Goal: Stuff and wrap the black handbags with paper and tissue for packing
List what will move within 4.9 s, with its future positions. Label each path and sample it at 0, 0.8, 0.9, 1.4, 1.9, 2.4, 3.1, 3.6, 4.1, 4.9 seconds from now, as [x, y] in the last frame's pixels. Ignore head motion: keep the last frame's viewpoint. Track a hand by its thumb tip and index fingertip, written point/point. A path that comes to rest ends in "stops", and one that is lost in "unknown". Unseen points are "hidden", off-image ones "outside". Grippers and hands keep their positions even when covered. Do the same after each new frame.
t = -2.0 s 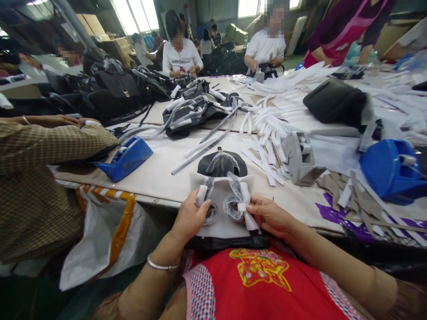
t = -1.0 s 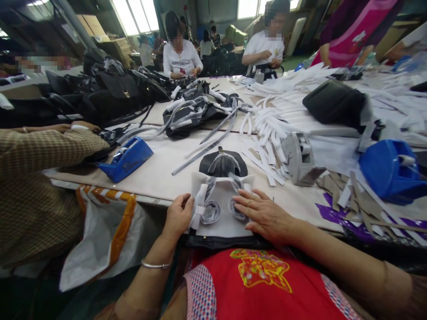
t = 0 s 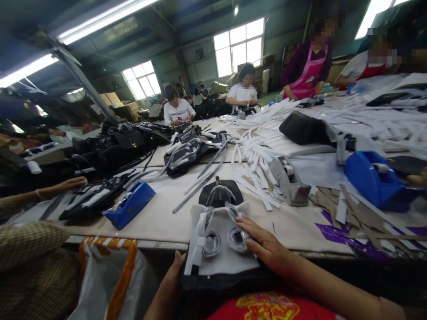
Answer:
black handbag with gold clasp: [220, 240] [193, 232] [229, 248] [225, 238] [240, 241] [237, 238] [239, 238] [233, 235] [236, 235] [240, 240]
long grey plastic sleeve strip: [193, 192] [193, 192] [193, 192] [193, 192] [193, 192] [200, 175] [194, 192] stops
left hand: [185, 248]/[201, 248] [208, 209]/[194, 215] [221, 210]/[213, 209] [200, 221]/[203, 227] [209, 210]/[208, 221] [207, 182]/[205, 184] [226, 188]/[224, 192] [209, 201]/[210, 207] [219, 228]/[212, 211] [235, 211]/[225, 208]
right hand: [246, 244]/[236, 226] [258, 217]/[243, 207] [262, 210]/[245, 205] [261, 220]/[251, 211] [273, 230]/[263, 226] [269, 226]/[266, 236] [271, 222]/[263, 221] [241, 218]/[235, 205] [247, 213]/[243, 200] [267, 249]/[263, 238]

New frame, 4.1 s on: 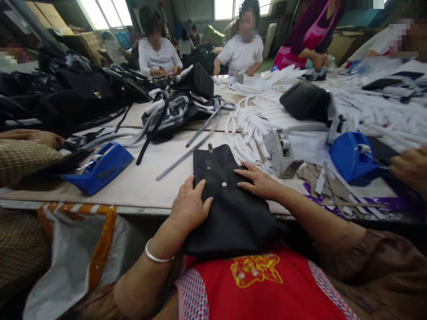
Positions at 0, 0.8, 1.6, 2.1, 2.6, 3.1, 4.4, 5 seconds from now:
black handbag with gold clasp: [227, 203] [232, 208] [234, 208] [233, 209] [230, 209] [229, 206] [223, 206] [220, 203]
left hand: [210, 196]/[203, 179] [228, 180]/[218, 177] [233, 151]/[228, 154] [231, 179]/[232, 164] [235, 169]/[233, 165] [237, 170]/[235, 168] [250, 212]/[242, 180] [221, 213]/[211, 180]
right hand: [240, 183]/[236, 170] [263, 217]/[257, 206] [262, 221]/[259, 208] [272, 228]/[251, 207] [272, 227]/[253, 215] [248, 200]/[251, 204] [243, 188]/[250, 192] [220, 208]/[218, 176]

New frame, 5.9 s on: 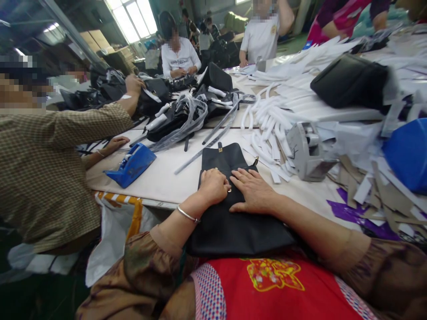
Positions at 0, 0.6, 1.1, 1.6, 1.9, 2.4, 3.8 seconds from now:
left hand: [231, 186]/[228, 188] [228, 186]/[227, 186] [225, 183]/[225, 187] [229, 188]/[227, 188] [229, 186]/[228, 191] [163, 196]/[153, 198] [198, 156]/[192, 161]

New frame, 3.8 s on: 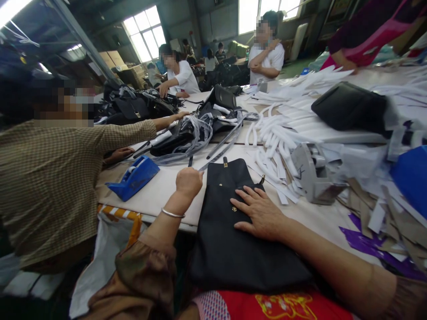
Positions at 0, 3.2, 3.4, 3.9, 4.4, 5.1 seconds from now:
black handbag with gold clasp: [239, 227] [241, 232] [240, 233] [241, 236] [238, 239] [236, 239]
white tissue sheet: hidden [242, 199] [242, 198] [241, 196] [237, 203] [233, 206]
left hand: [205, 174]/[198, 177] [223, 181]/[225, 180] [222, 183]/[225, 177] [250, 215]/[251, 191] [242, 239]/[249, 200] [245, 244]/[252, 220]

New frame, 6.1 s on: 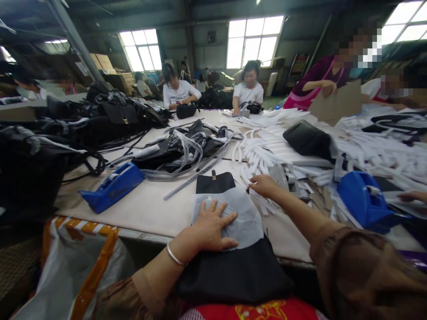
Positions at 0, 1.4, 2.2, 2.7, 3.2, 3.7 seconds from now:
black handbag with gold clasp: [228, 244] [229, 246] [228, 246] [228, 243] [229, 242] [230, 253]
white tissue sheet: [228, 219] [229, 221] [229, 224] [229, 223] [229, 224] [233, 232]
left hand: [237, 248]/[237, 214] [234, 236]/[230, 211] [233, 239]/[229, 211] [233, 238]/[226, 210] [232, 238]/[226, 210] [231, 236]/[229, 214]
right hand: [251, 186]/[250, 184] [229, 195]/[221, 193] [228, 199]/[221, 199] [221, 183]/[219, 178] [209, 173]/[215, 170] [224, 213]/[223, 214]

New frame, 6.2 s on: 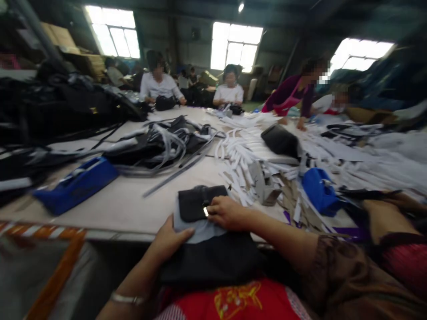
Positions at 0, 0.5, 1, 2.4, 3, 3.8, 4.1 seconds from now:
black handbag with gold clasp: [208, 238] [211, 238] [211, 236] [205, 243] [209, 226] [211, 239] [212, 239]
white tissue sheet: [199, 228] [208, 226] [207, 225] hidden [208, 229] [212, 231] [214, 230]
right hand: [208, 218]/[208, 217] [206, 206]/[210, 214] [206, 204]/[211, 212] [214, 228]/[208, 220] [217, 222]/[214, 221] [209, 211]/[208, 214] [207, 214]/[206, 214]

